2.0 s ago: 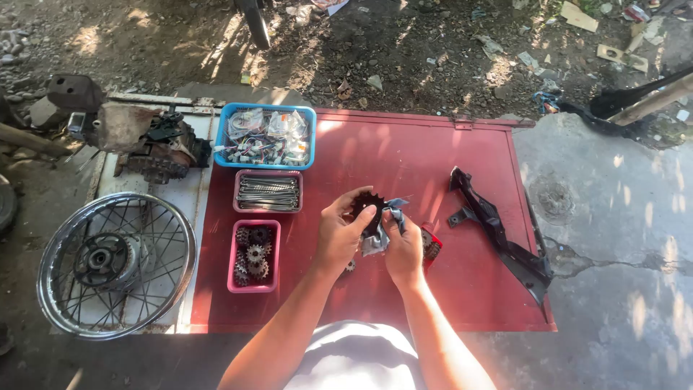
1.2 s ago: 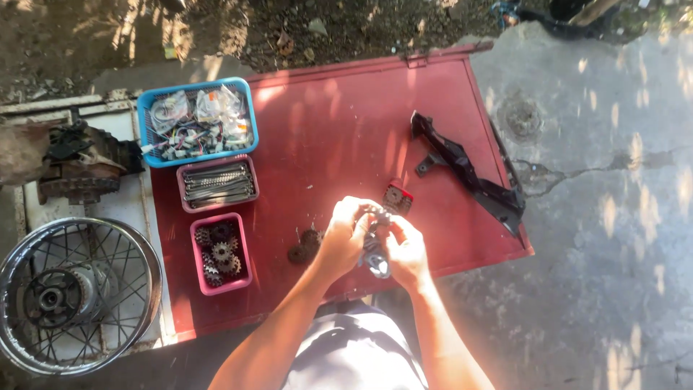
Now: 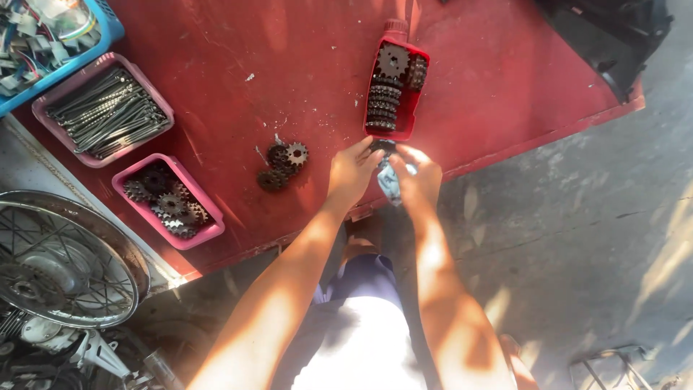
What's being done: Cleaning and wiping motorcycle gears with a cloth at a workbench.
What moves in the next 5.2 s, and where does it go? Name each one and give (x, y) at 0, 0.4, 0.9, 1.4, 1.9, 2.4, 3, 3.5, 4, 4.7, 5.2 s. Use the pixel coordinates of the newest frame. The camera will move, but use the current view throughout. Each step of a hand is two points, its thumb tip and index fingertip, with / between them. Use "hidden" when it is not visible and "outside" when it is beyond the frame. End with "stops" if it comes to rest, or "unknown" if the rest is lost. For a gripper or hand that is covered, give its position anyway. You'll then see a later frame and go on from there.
blue-grey cloth rag: (390, 181) (384, 165) (383, 157) (383, 149) (379, 151) (369, 178) (298, 212) (288, 195) (283, 217) (124, 254) outside
dark steel sprocket: (382, 146) (383, 135) (381, 131) (383, 128) (380, 129) (378, 136) (378, 136) (378, 136) (378, 136) hidden hidden
left hand: (382, 152)/(370, 138) (373, 145)/(374, 129) (377, 153)/(371, 125) (373, 166)/(371, 127) (379, 157)/(367, 126) (353, 172)/(353, 156) (277, 211)/(282, 203) (259, 195)/(261, 188) (269, 184)/(279, 179) (60, 225)/(111, 196) outside
right hand: (390, 159)/(398, 147) (389, 143)/(394, 133) (389, 136)/(396, 129) (387, 153)/(392, 130) (382, 156)/(392, 130) (374, 170)/(371, 163) (301, 202)/(290, 194) (284, 179)/(276, 167) (264, 204)/(264, 199) (43, 231)/(96, 181) outside

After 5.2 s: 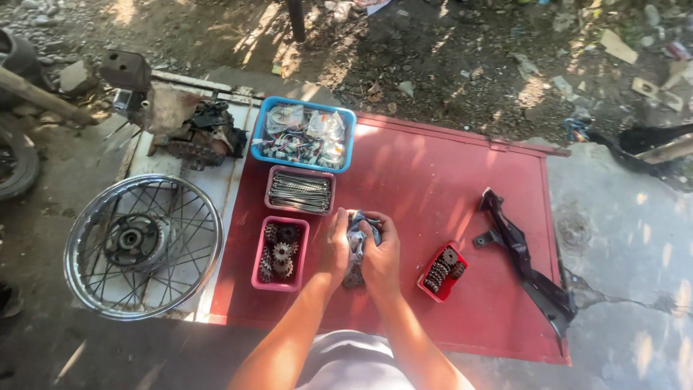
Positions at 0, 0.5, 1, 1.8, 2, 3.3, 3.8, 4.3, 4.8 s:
blue-grey cloth rag: (358, 236) (343, 212) (361, 220) (363, 229) (375, 218) (366, 233) (383, 216) (360, 234) (361, 235)
rusty brown sprocket: hidden hidden hidden hidden hidden (360, 212) (369, 221) (354, 213) (344, 220)
left hand: (341, 211)/(355, 212) (348, 219)/(344, 200) (353, 195)/(370, 193) (342, 201)/(374, 195) (351, 206)/(371, 202) (348, 203)/(380, 198) (352, 210)/(370, 203) (341, 202)/(367, 200) (325, 205)/(350, 203)
right hand: (362, 222)/(364, 214) (337, 221)/(342, 203) (346, 216)/(354, 217) (369, 215)/(365, 214) (367, 215)/(364, 215) (351, 231)/(352, 231) (373, 218)/(373, 212) (342, 240)/(342, 235) (343, 232)/(346, 231)

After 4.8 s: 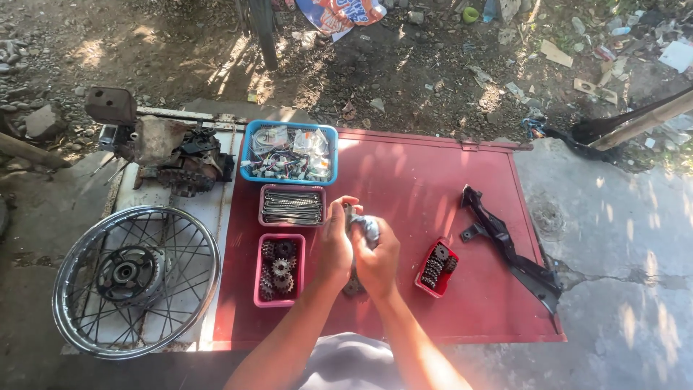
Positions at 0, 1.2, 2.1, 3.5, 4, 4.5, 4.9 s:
blue-grey cloth rag: (368, 229) (373, 229) (403, 242) (364, 220) (360, 228) (362, 215) (360, 218)
rusty brown sprocket: (351, 217) (358, 220) (394, 222) hidden hidden hidden hidden
left hand: (334, 203)/(356, 200) (341, 205)/(366, 204) (377, 208)/(400, 204) (344, 212)/(352, 210) (339, 208)/(360, 195) (344, 203)/(362, 190) (336, 200)/(354, 187)
right hand: (352, 228)/(354, 227) (360, 226)/(367, 226) (389, 243)/(392, 237) (357, 217)/(354, 219) (349, 233)/(347, 234) (352, 212)/(349, 212) (353, 215)/(350, 215)

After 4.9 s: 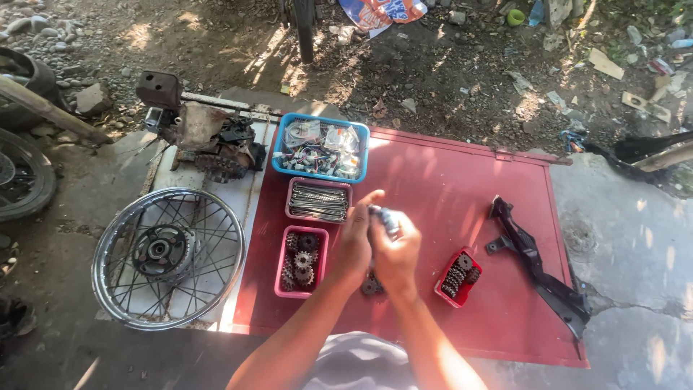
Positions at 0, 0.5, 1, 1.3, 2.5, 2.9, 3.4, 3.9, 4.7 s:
blue-grey cloth rag: (387, 222) (393, 217) (373, 227) (380, 224) (384, 231) (381, 230) (380, 234) (394, 245) (393, 225)
rusty brown sprocket: hidden hidden hidden hidden (373, 214) (369, 211) (365, 213) (382, 229) (379, 232)
left hand: (364, 203)/(383, 190) (368, 202)/(390, 207) (365, 199)/(380, 207) (372, 199)/(383, 202) (361, 198)/(389, 196) (353, 196)/(381, 197) (347, 197)/(375, 199) (360, 208)/(391, 210) (367, 205)/(392, 210)
right hand: (379, 219)/(376, 219) (386, 209)/(383, 210) (381, 214)/(379, 213) (364, 220)/(363, 218) (369, 225)/(369, 231) (370, 224)/(371, 228) (363, 227)/(370, 229) (406, 219)/(397, 223) (382, 224)/(393, 214)

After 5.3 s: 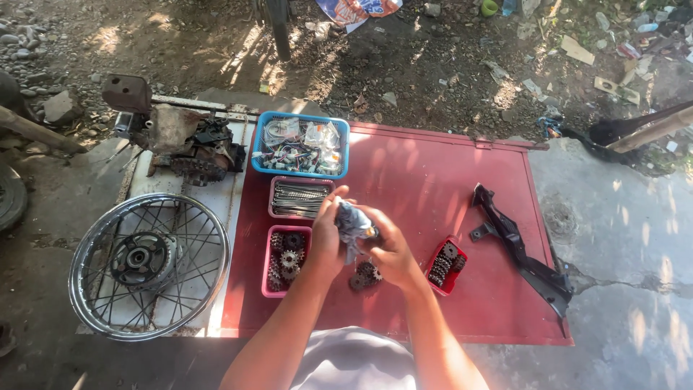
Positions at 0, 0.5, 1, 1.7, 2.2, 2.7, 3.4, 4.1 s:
blue-grey cloth rag: (352, 225) (357, 224) (362, 211) (370, 209) (365, 226) (380, 212) (374, 221) (383, 211)
left hand: (336, 201)/(344, 188) (341, 200)/(357, 190) (349, 201)/(353, 189) (356, 196)/(362, 187) (347, 204)/(351, 188) (365, 201)/(373, 193) (357, 203)/(366, 197) (364, 204)/(369, 192)
right hand: (353, 242)/(350, 206) (345, 232)/(349, 214) (357, 223)/(354, 212) (349, 217)/(351, 220) (352, 224)/(353, 230) (371, 208)/(371, 214) (360, 220)/(370, 206) (364, 219)/(375, 204)

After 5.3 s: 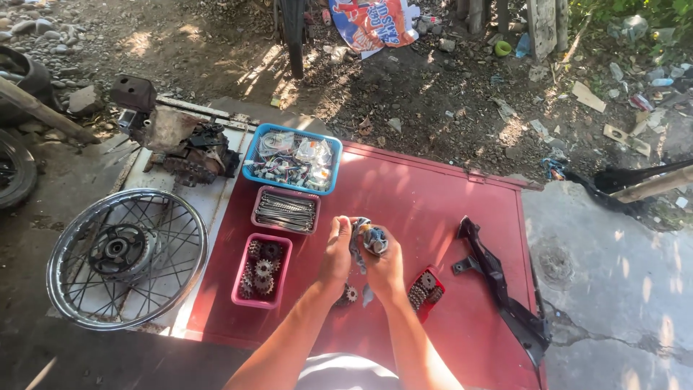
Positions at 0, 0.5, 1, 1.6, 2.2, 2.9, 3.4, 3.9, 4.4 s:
blue-grey cloth rag: (368, 241) (354, 238) (361, 240) (385, 240) (389, 239) (384, 250) stops
rusty brown sprocket: hidden hidden hidden (375, 225) (378, 226) (371, 239) (369, 236) (368, 230) (367, 241)
left hand: (349, 215)/(367, 215) (323, 220)/(340, 216) (347, 210)/(366, 203) (369, 221)/(380, 214) (373, 224)/(382, 216) (368, 225)/(382, 217) (358, 222)/(375, 212) (350, 218)/(371, 205) (359, 218)/(370, 220)
right hand: (356, 240)/(358, 234) (344, 247)/(343, 235) (351, 244)/(348, 232) (376, 239)/(375, 230) (377, 244)/(377, 229) (374, 259)/(372, 239) (379, 257)/(377, 237) (372, 258)/(369, 241) (386, 240)/(382, 239)

